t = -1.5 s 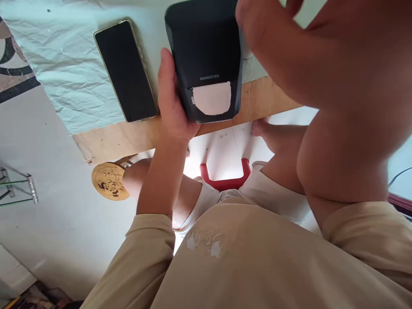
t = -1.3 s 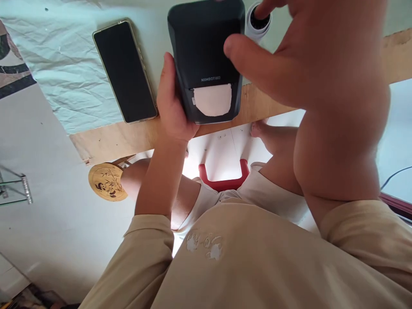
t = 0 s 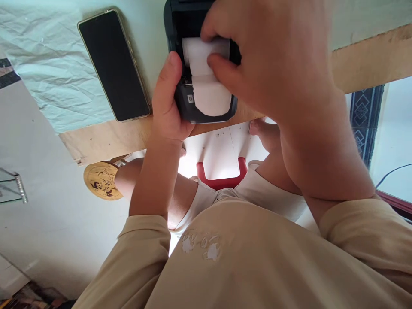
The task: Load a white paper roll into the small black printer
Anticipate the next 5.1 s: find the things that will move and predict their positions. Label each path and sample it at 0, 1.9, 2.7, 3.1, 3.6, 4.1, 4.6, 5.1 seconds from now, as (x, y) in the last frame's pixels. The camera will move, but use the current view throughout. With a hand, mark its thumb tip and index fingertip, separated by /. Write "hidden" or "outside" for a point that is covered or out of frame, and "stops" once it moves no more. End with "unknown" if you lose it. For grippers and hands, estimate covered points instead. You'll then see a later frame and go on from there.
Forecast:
small black label printer: (201, 64) (200, 62) (195, 49) (194, 52) (195, 55) (202, 61) (208, 67) (208, 63)
white paper roll with narrow core: (207, 62) hidden outside stops
white paper roll with wide black core: hidden (254, 10) (258, 13) (256, 21) (254, 30) outside (218, 28) (217, 36)
left hand: (168, 49)/(199, 56) (167, 51)/(191, 52) (155, 40)/(187, 42) (159, 43)/(188, 40) (160, 41)/(192, 43) (179, 48)/(199, 48) (189, 48)/(201, 48) (186, 50)/(199, 51)
right hand: (220, 50)/(213, 39) (252, 24)/outside (245, 47)/outside unknown

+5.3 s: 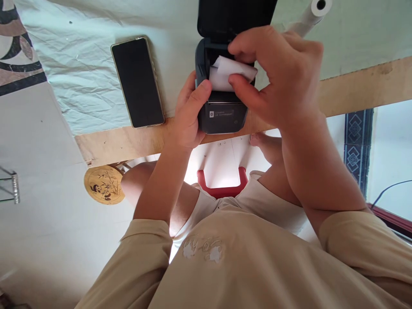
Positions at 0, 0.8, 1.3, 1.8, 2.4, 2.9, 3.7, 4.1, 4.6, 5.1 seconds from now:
small black label printer: (224, 86) (218, 82) (225, 83) (224, 82) (221, 84) (218, 80) (215, 80) (223, 79) (224, 85) (221, 81)
white paper roll with wide black core: (232, 74) (219, 83) (227, 89) (226, 108) (222, 117) (220, 112) (216, 112) (227, 80) (230, 88) (316, 35)
left hand: (209, 74)/(217, 76) (218, 93)/(208, 71) (223, 101)/(212, 64) (219, 98)/(208, 62) (210, 83)/(213, 77) (182, 63)/(221, 60) (181, 63)/(207, 76) (201, 72)/(215, 70) (214, 78)/(219, 70) (200, 70)/(214, 69)
right hand: (240, 80)/(228, 55) (244, 84)/(230, 90) (280, 17)/outside (262, 84)/(250, 37) (236, 103)/(242, 28) unknown

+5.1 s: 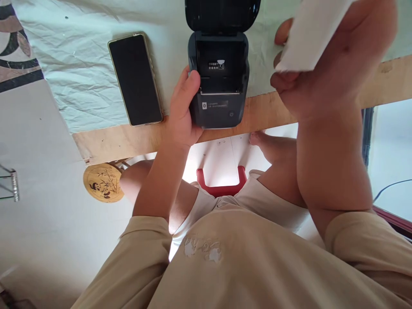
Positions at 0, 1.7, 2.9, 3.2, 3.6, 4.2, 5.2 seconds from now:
white paper roll with narrow core: hidden hidden (220, 82) (220, 109) (218, 114) (218, 111) (226, 77)
white paper roll with wide black core: (313, 33) (262, 55) stops
left hand: (197, 68)/(212, 67) (194, 67)/(209, 67) (213, 89)/(205, 64) (206, 81)/(201, 57) (196, 71)/(211, 68) (179, 64)/(206, 72) (197, 69)/(217, 69)

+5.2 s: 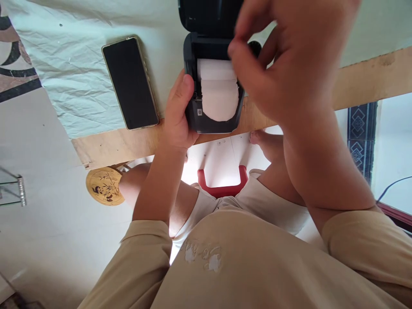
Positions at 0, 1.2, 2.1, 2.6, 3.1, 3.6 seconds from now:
small black label printer: (214, 82) (213, 81) (203, 78) (206, 77) (207, 77) (213, 81)
white paper roll with narrow core: (217, 77) (311, 2) (312, 10) (312, 10) (312, 10) hidden
white paper roll with wide black core: (254, 50) (254, 50) (252, 54) (257, 49) (266, 49) hidden
left hand: (188, 70)/(209, 69) (183, 70)/(208, 67) (175, 69)/(204, 66) (177, 69)/(204, 66) (178, 68)/(202, 66) (184, 72)/(204, 68)
right hand: (235, 44)/(231, 43) (272, 47)/(274, 35) (253, 65)/(259, 27) (259, 51)/(259, 34) (258, 47)/(255, 35) unknown

